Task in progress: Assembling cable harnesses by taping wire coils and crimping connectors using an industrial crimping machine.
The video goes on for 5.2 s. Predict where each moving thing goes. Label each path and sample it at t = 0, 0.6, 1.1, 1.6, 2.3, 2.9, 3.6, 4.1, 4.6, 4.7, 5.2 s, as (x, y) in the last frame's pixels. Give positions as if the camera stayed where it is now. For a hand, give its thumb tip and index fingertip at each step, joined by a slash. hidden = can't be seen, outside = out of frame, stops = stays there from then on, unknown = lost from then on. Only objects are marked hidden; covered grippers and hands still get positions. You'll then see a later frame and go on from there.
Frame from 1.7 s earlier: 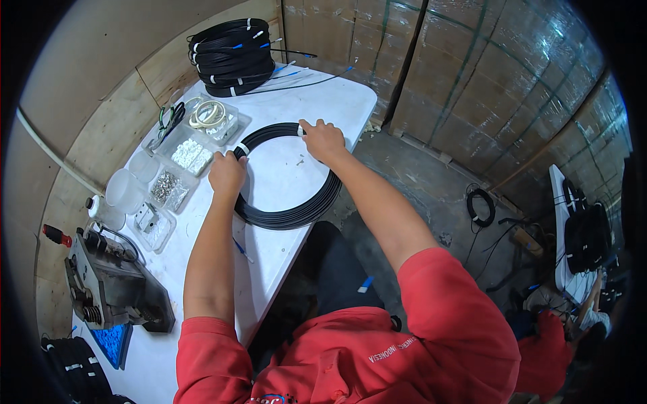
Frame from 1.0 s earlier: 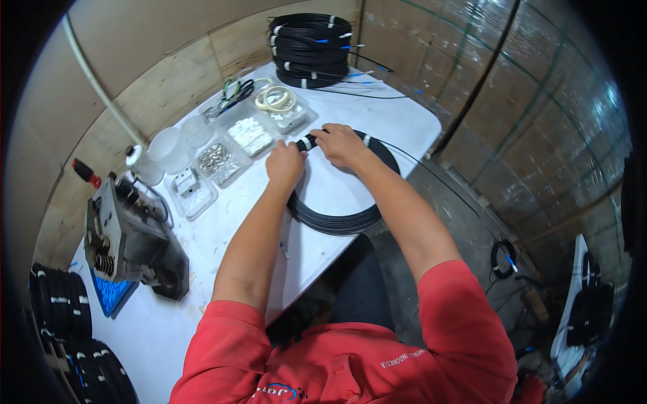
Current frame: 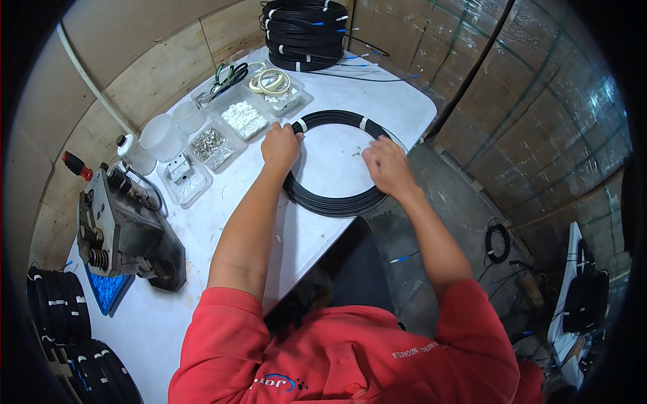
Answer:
coiled black cable with blue connectors: (336, 163) (333, 149) (333, 140) (333, 141) (333, 142) (332, 142) (332, 145) (323, 149) (316, 158) (315, 161) (308, 171)
left hand: (302, 136)/(288, 134) (297, 137)/(279, 128) (284, 136)/(277, 128) (284, 137)/(276, 128) (283, 138)/(277, 128) (279, 137)/(272, 128) (262, 171)/(265, 172) (258, 189)/(262, 195) (241, 222)/(243, 222) (229, 233)/(229, 227) (209, 268)/(208, 266)
right hand: (365, 161)/(365, 150) (353, 199)/(350, 179) (351, 191)/(348, 171) (349, 190)/(347, 172) (347, 191)/(348, 171) (339, 194)/(344, 172) (322, 105)/(332, 100) (290, 133)/(280, 118) (254, 206)/(254, 200) (251, 207)/(252, 202) (222, 255)/(215, 249)

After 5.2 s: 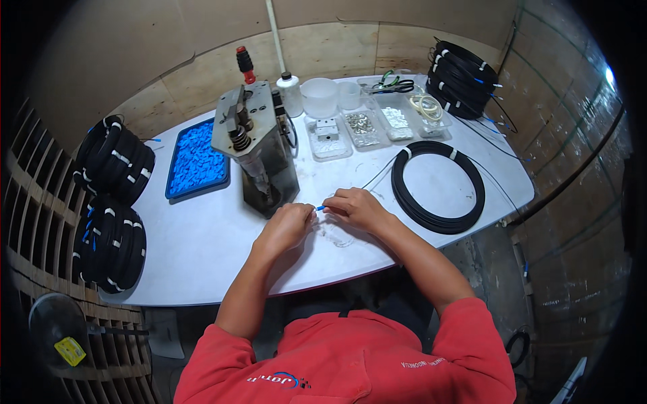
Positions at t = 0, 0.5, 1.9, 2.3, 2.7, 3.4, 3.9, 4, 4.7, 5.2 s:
coiled black cable with blue connectors: (438, 187) (429, 189) (419, 192) stops
left hand: (314, 216)/(311, 215) (289, 215)/(288, 210) (261, 199)/(263, 193) stops
right hand: (330, 214)/(327, 206) (325, 208)/(324, 203) (303, 196)/(289, 190) stops

